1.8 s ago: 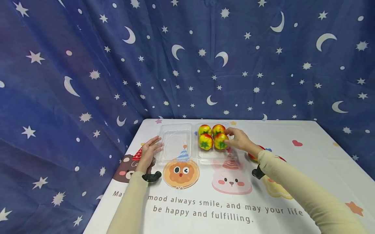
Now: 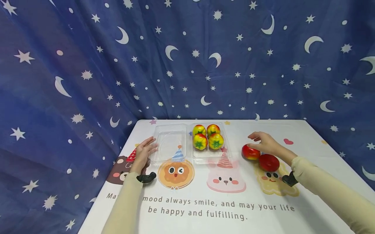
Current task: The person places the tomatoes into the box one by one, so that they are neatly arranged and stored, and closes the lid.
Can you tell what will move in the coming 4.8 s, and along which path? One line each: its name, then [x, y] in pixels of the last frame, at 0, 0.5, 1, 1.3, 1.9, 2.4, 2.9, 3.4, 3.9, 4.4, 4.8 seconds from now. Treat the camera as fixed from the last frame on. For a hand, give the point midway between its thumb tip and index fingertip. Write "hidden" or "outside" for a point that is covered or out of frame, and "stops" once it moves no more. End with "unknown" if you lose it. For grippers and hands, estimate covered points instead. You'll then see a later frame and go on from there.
red and yellow tomato: [251, 152] [251, 152] [249, 148] [248, 146] [247, 144] [245, 140] [241, 135] [229, 134] [216, 138] [205, 144] [201, 149]
right hand: [247, 143] [253, 149] [250, 147] [249, 147] [248, 141] [246, 137] [241, 131] [230, 129] [216, 134] [206, 141] [201, 146]

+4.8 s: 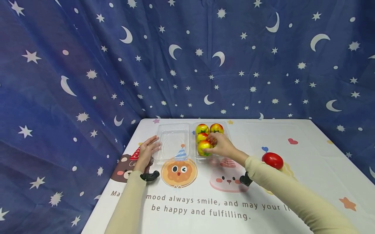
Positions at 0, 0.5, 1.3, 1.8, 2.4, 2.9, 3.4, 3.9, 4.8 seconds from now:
right hand: [204, 145] [203, 148] [203, 148] [211, 143] [230, 143] [250, 146] [266, 150] [269, 153] [272, 155]

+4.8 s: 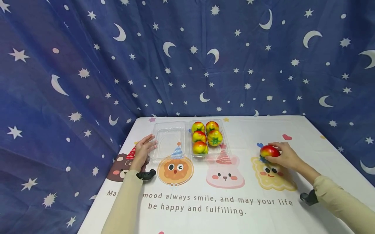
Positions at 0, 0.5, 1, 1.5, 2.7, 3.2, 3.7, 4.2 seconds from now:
red and yellow tomato: [270, 153] [267, 145] [251, 137] [233, 135] [215, 144] [215, 145] stops
right hand: [266, 151] [265, 141] [251, 133] [233, 130] [217, 140] [217, 142] [219, 144] [221, 144]

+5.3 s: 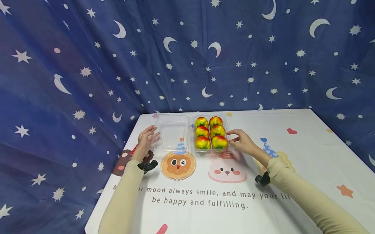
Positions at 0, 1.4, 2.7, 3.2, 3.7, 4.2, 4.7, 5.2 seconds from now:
clear plastic hinged box lid: [172, 133] [173, 125] [180, 120] [182, 120] [186, 119] [188, 119] [192, 119] [196, 119]
left hand: [153, 129] [156, 115] [169, 114] [173, 112] [179, 112] [183, 114] [187, 116] [192, 116]

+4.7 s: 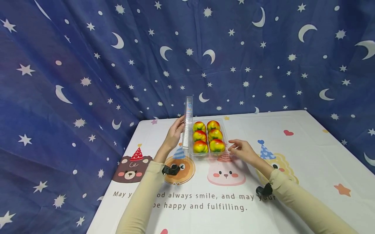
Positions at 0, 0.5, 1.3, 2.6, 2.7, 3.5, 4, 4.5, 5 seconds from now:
clear plastic hinged box lid: [189, 123] [192, 123] [197, 123] [203, 125] [203, 126] [206, 129] [204, 127] [200, 125] [200, 124]
left hand: [184, 120] [189, 120] [194, 121] [202, 126] [202, 126] [206, 128] [204, 126] [200, 122] [200, 122]

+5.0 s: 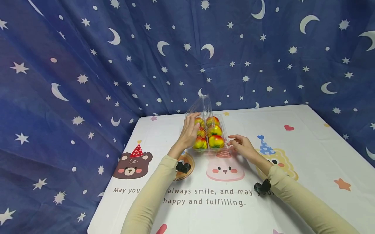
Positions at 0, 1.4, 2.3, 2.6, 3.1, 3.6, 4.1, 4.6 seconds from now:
clear plastic hinged box lid: [199, 121] [202, 123] [204, 125] [206, 128] stops
left hand: [199, 118] [203, 121] [207, 125] [209, 127] [211, 128] stops

